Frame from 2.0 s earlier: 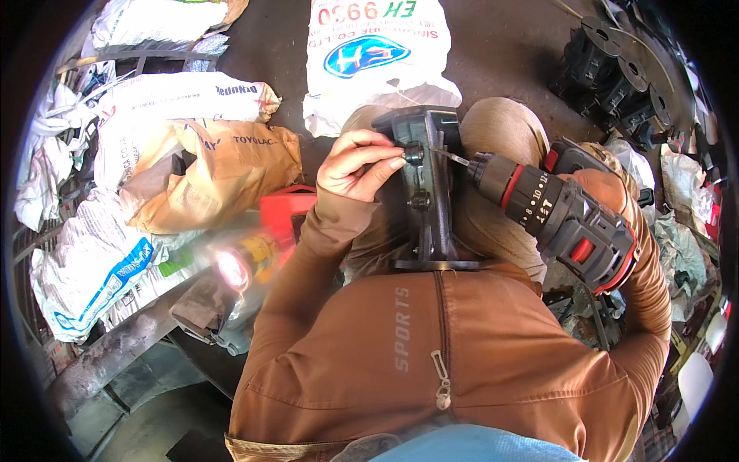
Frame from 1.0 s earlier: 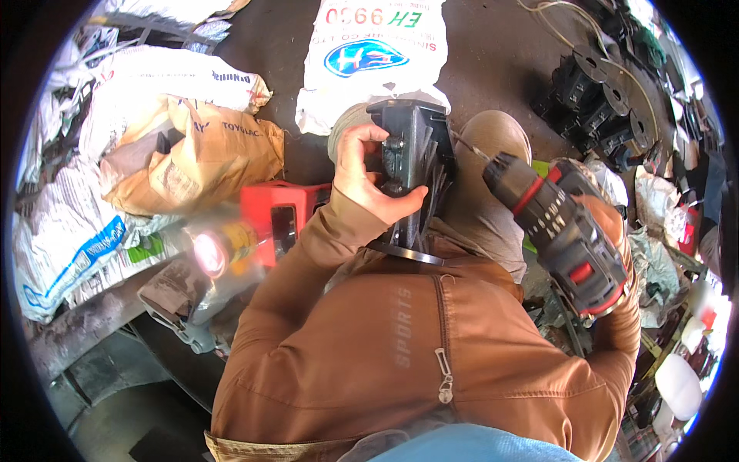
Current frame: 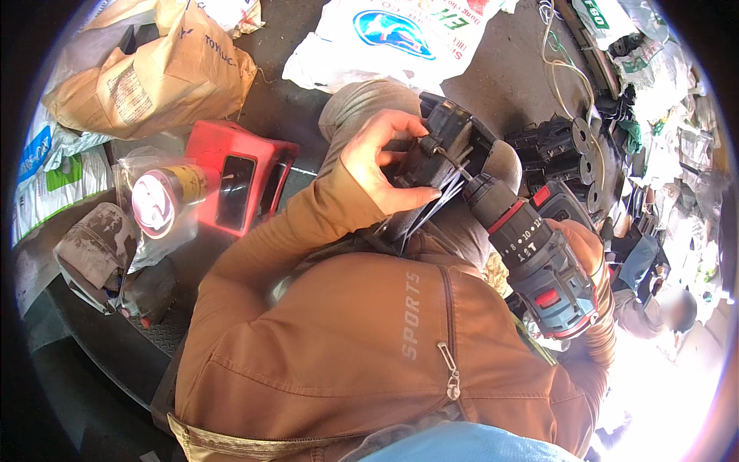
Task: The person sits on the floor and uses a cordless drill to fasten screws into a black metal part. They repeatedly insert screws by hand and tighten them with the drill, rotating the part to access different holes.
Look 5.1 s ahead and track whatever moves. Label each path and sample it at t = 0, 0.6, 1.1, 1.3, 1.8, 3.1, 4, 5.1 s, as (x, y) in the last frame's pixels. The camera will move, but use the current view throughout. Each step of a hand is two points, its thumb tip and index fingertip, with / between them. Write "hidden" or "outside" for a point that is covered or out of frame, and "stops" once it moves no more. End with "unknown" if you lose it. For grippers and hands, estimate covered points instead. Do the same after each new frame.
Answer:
cordless drill: (533, 254) (536, 258) (538, 258) (539, 259) (540, 259) (552, 257) (546, 262) (510, 286)
left hand: (429, 201)/(423, 131) (436, 197)/(428, 136) (435, 203)/(428, 134) (435, 202)/(428, 135) (436, 204)/(428, 137) (420, 153)/(427, 145) (423, 150)/(430, 141) (392, 191)/(401, 182)
right hand: (532, 270)/(541, 226) (531, 270)/(541, 232) (534, 272)/(546, 232) (533, 275)/(546, 233) (531, 273)/(549, 226) (541, 263)/(544, 229) (549, 258)/(557, 234) (511, 301)/(517, 263)

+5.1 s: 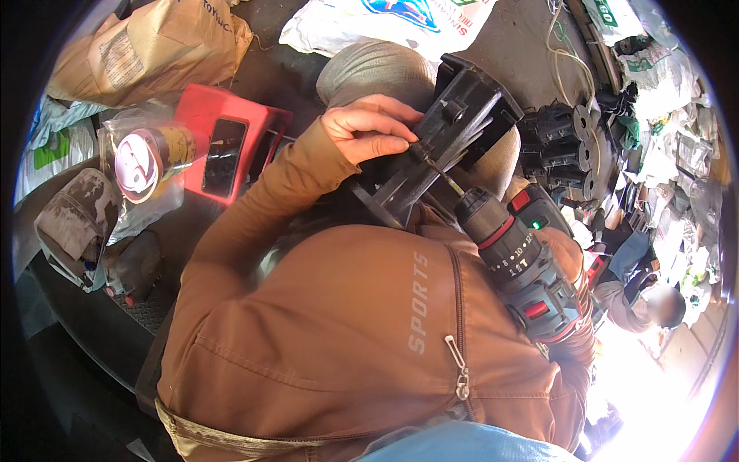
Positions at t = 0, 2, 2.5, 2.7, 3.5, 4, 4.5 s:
cordless drill: (516, 259) (507, 290) (494, 282) (491, 283) (480, 286) (486, 283) (541, 287)
black flared metal part: (441, 139) (432, 154) (441, 146) (441, 148) (438, 143) stops
left hand: (397, 151)/(408, 142) (361, 184)/(364, 184) (366, 222)/(371, 179) (367, 220)/(370, 181) (368, 217)/(372, 176) (369, 214)/(373, 173) (388, 178)/(390, 126)
right hand: (516, 276)/(524, 234) (503, 298)/(502, 268) (491, 281)/(492, 258) (491, 280)/(491, 257) (493, 284)/(495, 254) (501, 281)/(501, 244) (508, 297)/(527, 266)

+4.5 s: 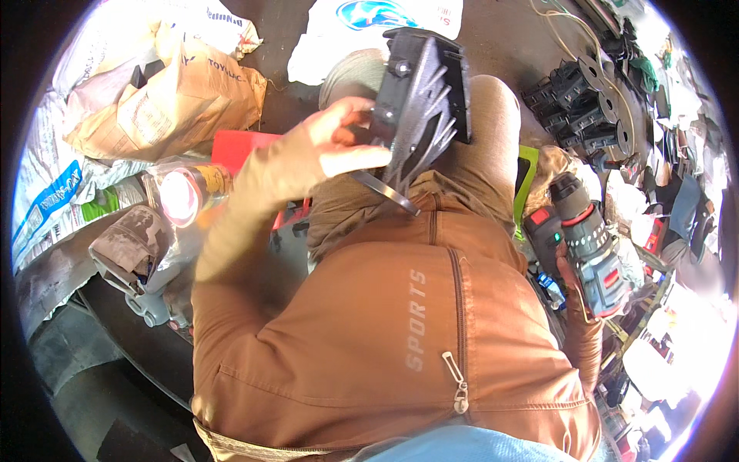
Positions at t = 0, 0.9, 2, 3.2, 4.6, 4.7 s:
cordless drill: (585, 243) (530, 283) stops
black flared metal part: (420, 113) (461, 109) (538, 112) (638, 138) (630, 121) (630, 121)
left hand: (382, 157)/(381, 116) (416, 120)/(434, 78) (506, 114)/(522, 103) (381, 63)/(366, 24) (355, 67)/(360, 69) (361, 69)/(362, 69)
right hand: (549, 260)/(560, 220) (526, 286)/(538, 275) (553, 197)/(584, 192) (633, 143)/(644, 153) (536, 89)/(529, 72) (465, 89)/(450, 77)

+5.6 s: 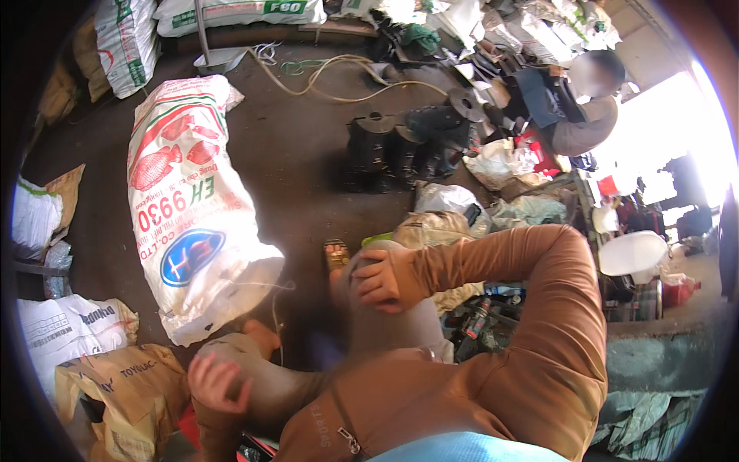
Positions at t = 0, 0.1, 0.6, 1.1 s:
left hand: (244, 381)/(235, 368) (242, 386)/(238, 378) (212, 369)/(207, 360) (244, 383)/(247, 381)
right hand: (382, 308)/(369, 302) (385, 305)/(371, 299) (366, 259)/(350, 261) (363, 262)/(352, 273)

